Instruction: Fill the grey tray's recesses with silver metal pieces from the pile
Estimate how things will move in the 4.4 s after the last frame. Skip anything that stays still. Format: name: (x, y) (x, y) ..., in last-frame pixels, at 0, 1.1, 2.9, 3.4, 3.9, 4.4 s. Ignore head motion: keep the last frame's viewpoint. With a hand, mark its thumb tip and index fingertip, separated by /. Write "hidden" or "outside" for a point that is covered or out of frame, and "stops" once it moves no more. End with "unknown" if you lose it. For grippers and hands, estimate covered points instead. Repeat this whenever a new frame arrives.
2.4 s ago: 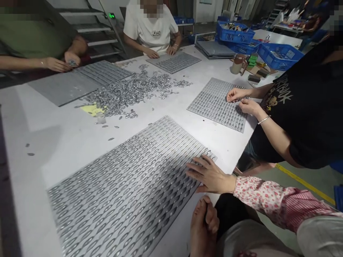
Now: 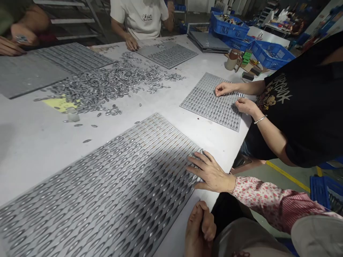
small bunch of silver metal pieces: hidden hidden (194, 226) (196, 220) (197, 214) (199, 210)
left hand: (198, 206)/(205, 212) (205, 206)/(205, 196) (188, 209)/(192, 200) (194, 208)/(196, 204) (190, 202)/(190, 200) (197, 203)/(194, 194)
right hand: (193, 190)/(187, 169) (203, 168)/(198, 159) (177, 172)/(180, 172) (176, 173)/(180, 171) (189, 204)/(187, 198) (182, 167)/(182, 167)

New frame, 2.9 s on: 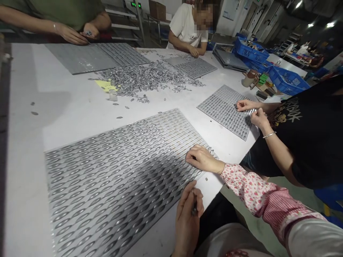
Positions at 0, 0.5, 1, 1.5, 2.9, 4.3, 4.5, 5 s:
small bunch of silver metal pieces: (195, 207) (196, 204) (198, 200) (199, 198) (200, 197) hidden (203, 187) (202, 186)
left hand: (192, 191)/(195, 186) (197, 192)/(198, 190) (196, 184)/(195, 185) (199, 192)/(197, 183) (200, 192)/(201, 190) (202, 184)/(201, 178) (203, 186)/(202, 180) (202, 184)/(199, 183)
right hand: (185, 160)/(188, 162) (184, 161)/(187, 161) (195, 185)/(193, 182) (191, 156)/(190, 157) (189, 160)/(191, 157) (199, 156)/(200, 158) (196, 151)/(198, 154) (194, 155)/(199, 154)

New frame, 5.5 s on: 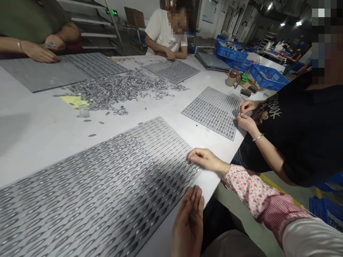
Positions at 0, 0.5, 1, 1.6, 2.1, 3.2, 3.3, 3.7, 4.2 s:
small bunch of silver metal pieces: (191, 204) (192, 209) hidden hidden hidden (193, 223) (189, 220) hidden hidden
left hand: (191, 202)/(189, 190) (191, 202)/(191, 195) (180, 196)/(183, 185) (192, 204)/(192, 196) (191, 204)/(191, 197) (184, 205)/(186, 195) (175, 203)/(180, 191) (165, 203)/(172, 191) (187, 210)/(188, 206)
right hand: (189, 161)/(188, 163) (186, 158)/(188, 158) (189, 207)/(190, 202) (192, 154)/(192, 153) (192, 149)/(192, 152) (191, 152)/(194, 152) (190, 162)/(192, 161) (178, 202)/(178, 204) (170, 170)/(174, 170)

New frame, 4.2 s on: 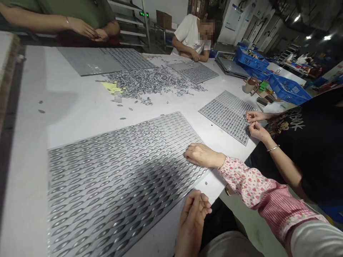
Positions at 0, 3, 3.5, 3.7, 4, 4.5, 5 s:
handful of silver metal pieces: hidden (160, 98) (177, 117) (179, 125) (183, 139) (190, 161) (197, 186)
right hand: (186, 160)/(189, 161) (157, 86)/(157, 89) (172, 104)/(172, 114) (184, 156)/(184, 168) (199, 210)/(195, 211) (200, 208)/(191, 209) (202, 158)/(198, 156)

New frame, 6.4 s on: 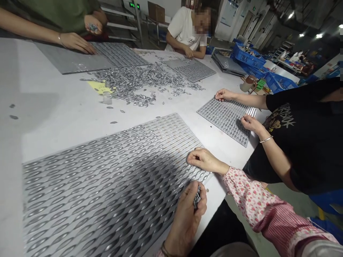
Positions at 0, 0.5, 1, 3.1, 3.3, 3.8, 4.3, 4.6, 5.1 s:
left hand: (199, 180)/(201, 189) (200, 180)/(200, 189) (197, 179)/(200, 187) (198, 182)/(197, 176) (201, 184)/(200, 181) (203, 184)/(202, 181) (197, 181)/(197, 172) (201, 182)/(200, 178) (206, 183)/(202, 182)
right hand: (187, 162)/(189, 164) (187, 162)/(189, 163) (190, 168)/(192, 168) (202, 174)/(199, 172) (203, 154)/(201, 154) (196, 154)/(202, 154) (201, 192)/(200, 185) (209, 155)/(206, 156) (204, 149)/(205, 151)

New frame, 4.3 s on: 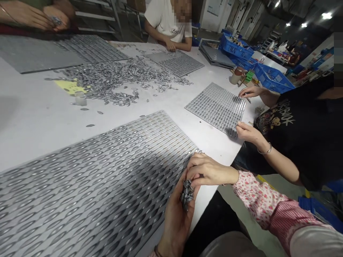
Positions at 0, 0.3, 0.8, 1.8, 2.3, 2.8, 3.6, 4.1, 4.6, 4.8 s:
handful of silver metal pieces: (187, 193) (189, 196) (191, 195) (185, 198) (182, 203) (181, 196) (184, 198) (181, 195) (184, 196) (181, 195)
left hand: (185, 179)/(185, 171) (190, 180)/(190, 175) (194, 181)/(192, 179) (187, 182)/(187, 181) (181, 182)/(182, 179) (182, 181)/(183, 175) (184, 184)/(184, 183) (176, 180)/(178, 171) (185, 180)/(186, 175) (183, 181)/(184, 178)
right hand: (190, 190)/(189, 183) (197, 151)/(195, 153) (194, 146)/(194, 148) (166, 163)/(171, 164) (168, 162)/(174, 161) (177, 161)/(178, 163) (166, 163)/(169, 162) (181, 188)/(181, 181) (182, 156)/(184, 159) (178, 153)/(182, 155)

